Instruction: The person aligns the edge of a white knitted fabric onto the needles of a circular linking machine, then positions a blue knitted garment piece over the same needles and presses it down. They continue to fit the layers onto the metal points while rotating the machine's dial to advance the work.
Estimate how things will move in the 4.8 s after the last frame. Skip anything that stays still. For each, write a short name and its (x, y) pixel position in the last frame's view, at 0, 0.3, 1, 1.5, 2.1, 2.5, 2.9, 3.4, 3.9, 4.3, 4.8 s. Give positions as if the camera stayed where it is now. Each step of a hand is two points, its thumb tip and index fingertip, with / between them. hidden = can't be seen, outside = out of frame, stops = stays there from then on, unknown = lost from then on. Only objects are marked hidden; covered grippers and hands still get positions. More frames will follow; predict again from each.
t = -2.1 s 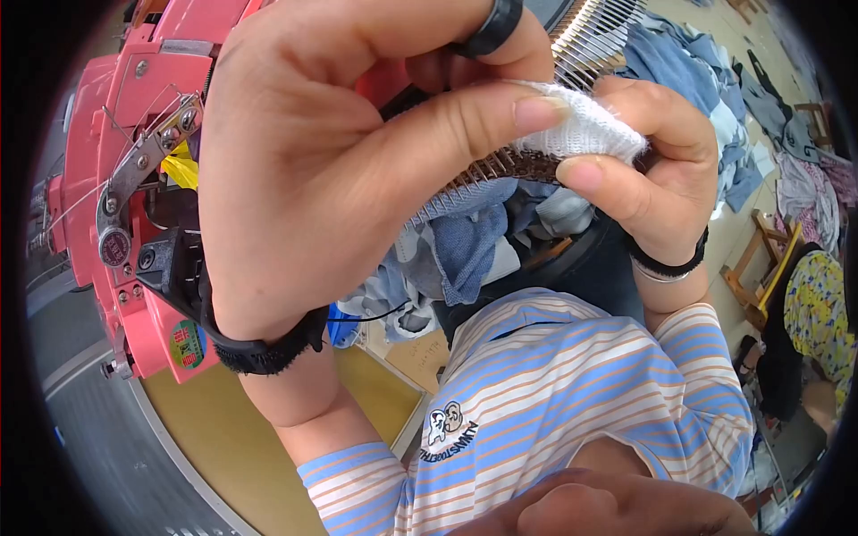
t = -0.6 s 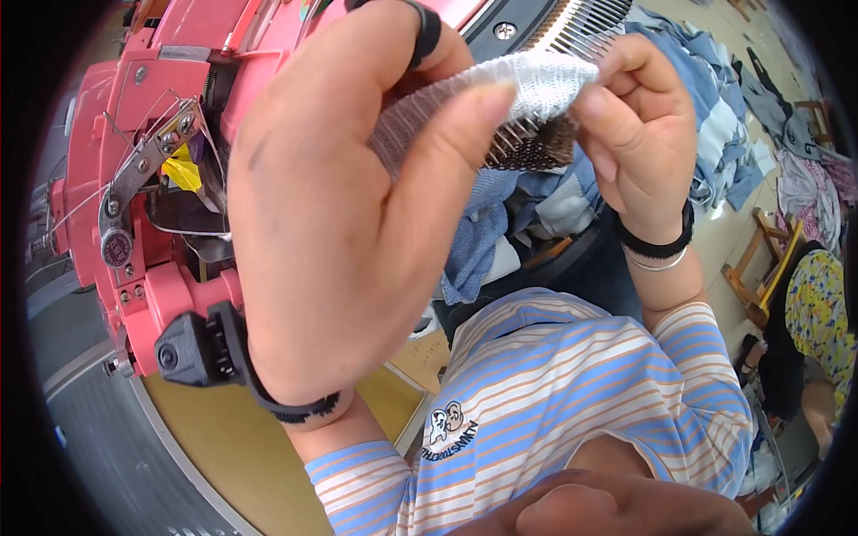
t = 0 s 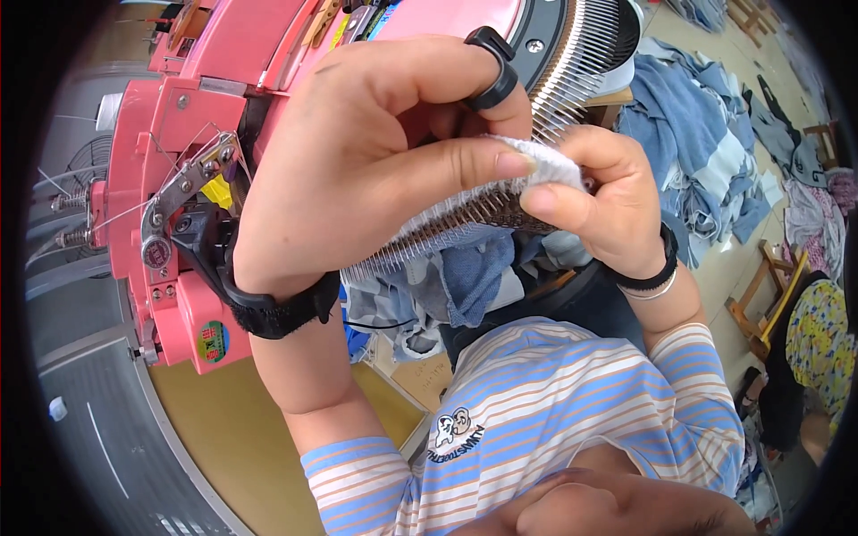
white ribbed knit strip: (485, 185) (554, 177) (513, 173) (500, 174) (565, 144) (570, 148) (526, 141) (575, 133) (577, 146) (581, 149) (516, 153)
left hand: (516, 167)/(492, 145) (519, 184)/(494, 149) (545, 168)/(519, 138) (548, 142)/(534, 117) (535, 160)/(516, 129) (558, 153)/(538, 122) (557, 119)/(533, 71) (573, 149)/(550, 124) (573, 158)/(549, 124) (574, 160)/(550, 125) (556, 122)/(538, 96)
right hand: (531, 204)/(524, 177) (568, 205)/(568, 181) (580, 203)/(594, 166) (563, 196)/(506, 197) (559, 194)/(551, 162) (572, 201)/(579, 162) (613, 142)/(614, 102) (554, 191)/(549, 151) (566, 199)/(574, 158) (578, 195)/(589, 159) (601, 155)/(607, 110)

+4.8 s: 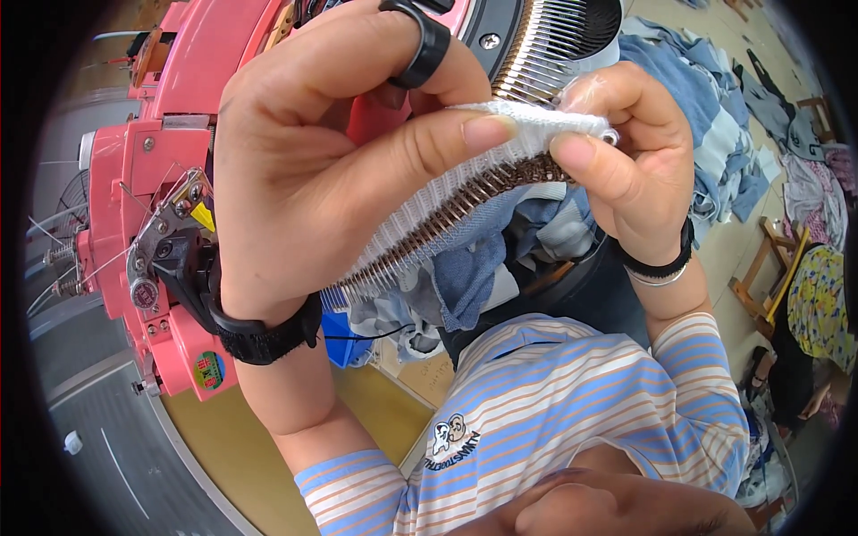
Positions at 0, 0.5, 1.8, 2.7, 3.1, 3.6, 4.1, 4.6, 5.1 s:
white ribbed knit strip: (463, 177) (493, 178) (475, 182) (549, 143) (546, 144) (477, 120) (464, 187) (470, 181) (467, 167)
left hand: (503, 137)/(478, 109) (530, 163)/(499, 135) (515, 150)/(489, 126) (552, 151)/(511, 125) (539, 158)/(500, 125) (490, 127)/(474, 108) (537, 124)/(498, 110) (546, 117)/(502, 93) (542, 83)/(521, 61)
right hand: (565, 166)/(572, 110) (512, 212)/(511, 168) (531, 197)/(533, 159) (565, 193)/(570, 143) (573, 185)/(577, 137) (579, 114)/(602, 67) (541, 177)/(529, 141) (560, 168)/(560, 125) (577, 125)/(574, 93)

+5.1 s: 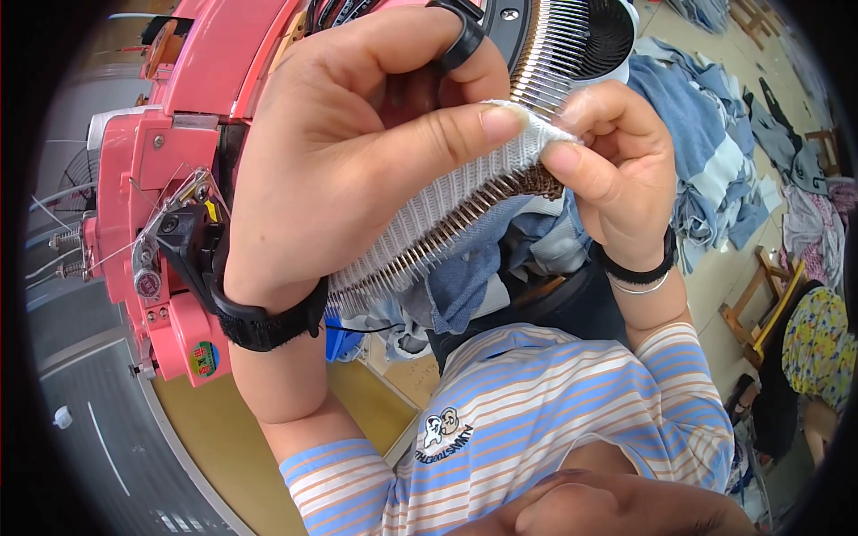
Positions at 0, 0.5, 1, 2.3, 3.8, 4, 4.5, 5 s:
white ribbed knit strip: (453, 188) (459, 194) (460, 191) (380, 238) stops
blue knitted garment piece: (463, 275) (463, 275) (463, 275) (463, 275) (409, 289) (378, 332) (356, 326) (340, 333)
left hand: (518, 126)/(500, 105) (545, 151)/(510, 133) (538, 145)/(512, 120) (252, 358)/(238, 361) (326, 289)/(307, 285) (324, 291)/(303, 283) (316, 292)/(309, 295) (319, 306)/(310, 312)
right hand: (553, 161)/(554, 129) (538, 204)/(534, 158) (542, 189)/(548, 155) (519, 248)/(490, 254) (557, 240)/(552, 227) (465, 421)/(457, 395) (417, 335)/(387, 327) (368, 360)/(359, 348)

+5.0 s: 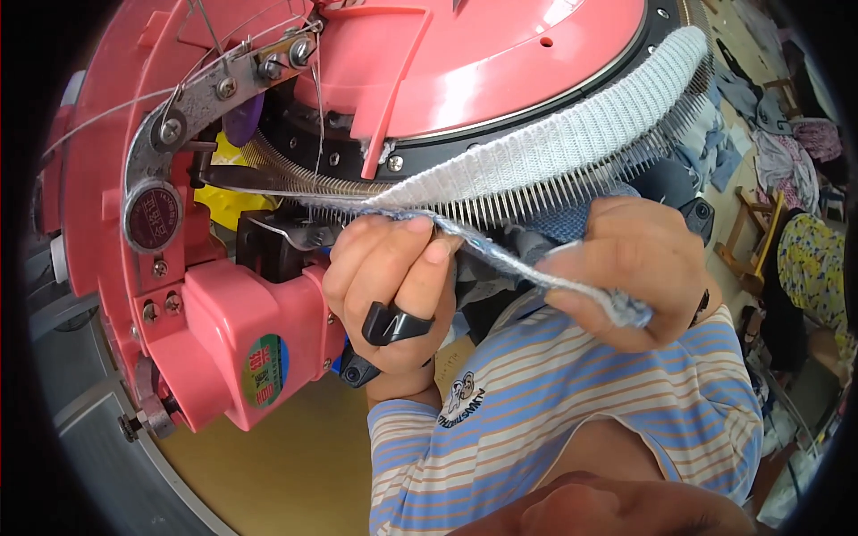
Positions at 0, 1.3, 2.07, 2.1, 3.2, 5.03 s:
blue knitted garment piece: (516, 255) (484, 276) (480, 256) (481, 256) (479, 264) (486, 251)
left hand: (446, 237)/(454, 237) (419, 235)/(409, 229) (414, 233)/(409, 224) (420, 233)/(413, 224) (431, 232)/(436, 240) (438, 222)/(440, 223)
right hand: (560, 284)/(561, 264) (563, 273)/(564, 241) (560, 253)/(567, 235) (559, 253)/(566, 236) (546, 255)/(522, 239) (537, 291)/(533, 247)

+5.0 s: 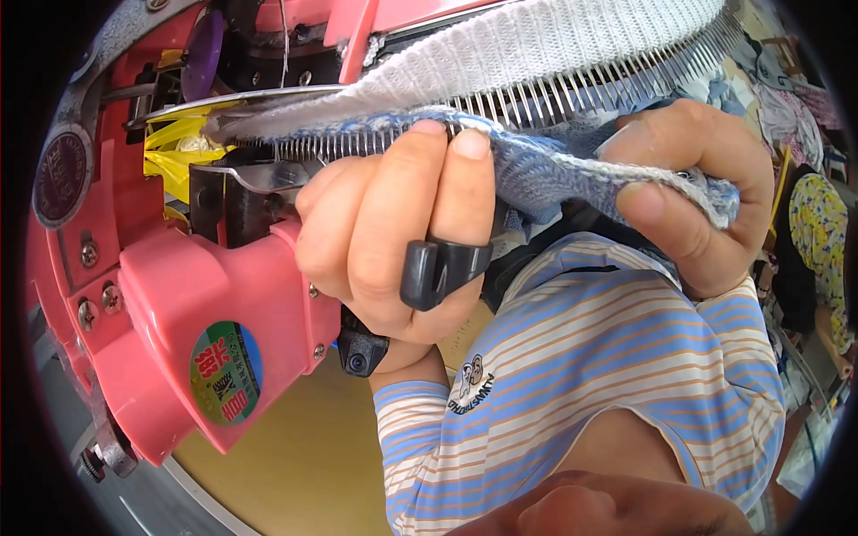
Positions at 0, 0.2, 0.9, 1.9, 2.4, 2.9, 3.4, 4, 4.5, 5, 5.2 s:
blue knitted garment piece: (543, 174) (557, 185) (567, 176) (575, 176) (504, 237) (548, 246) (580, 204) (590, 202) (622, 178) (674, 159) (621, 128)
left hand: (473, 139)/(479, 136) (478, 136)/(483, 134) (512, 141)/(497, 129) (537, 112)/(510, 84) (360, 395)/(152, 69) (577, 96)/(579, 61) (587, 75)/(576, 52) (649, 129)/(644, 106) (675, 121)/(663, 99) (705, 124)/(696, 101) (734, 76)/(717, 57)
right hand: (621, 223)/(607, 165) (651, 215)/(643, 165) (620, 193)/(630, 144) (613, 144)/(637, 111) (601, 133)/(629, 116) (614, 129)/(637, 113) (617, 123)/(654, 106) (650, 133)/(680, 108) (649, 121)/(694, 91) (683, 119)/(744, 72) (637, 74)/(641, 44)

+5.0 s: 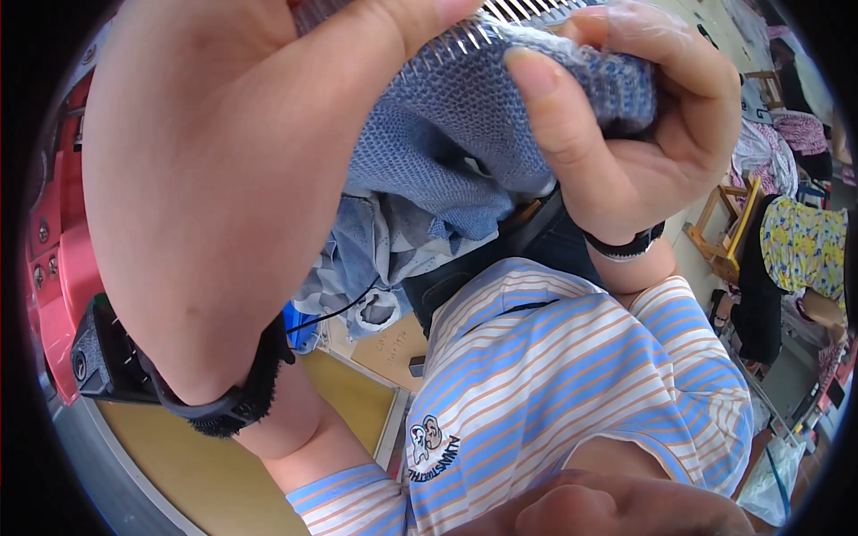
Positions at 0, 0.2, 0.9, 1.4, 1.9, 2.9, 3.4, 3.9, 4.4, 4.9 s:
blue knitted garment piece: (449, 134) (467, 123) (541, 88) (468, 137) (445, 124) (448, 151) (440, 134) (483, 127) (493, 122) (493, 119)
linking machine needle dial: (523, 9) (523, 9) (523, 9) (523, 9) (523, 9) (523, 9) (505, 9) (513, 44) stops
left hand: (441, 67)/(426, 43) (548, 5)/outside (395, 12)/outside (459, 49)/(465, 36) unknown
right hand: (516, 93)/(596, 9) (538, 74)/(541, 39) (604, 85)/(634, 49) (534, 86)/(533, 33) (526, 85)/(540, 47) (510, 71)/(532, 32) (508, 63)/(539, 21) (564, 86)/(512, 96) (549, 130)/(538, 90) (551, 48)/outside

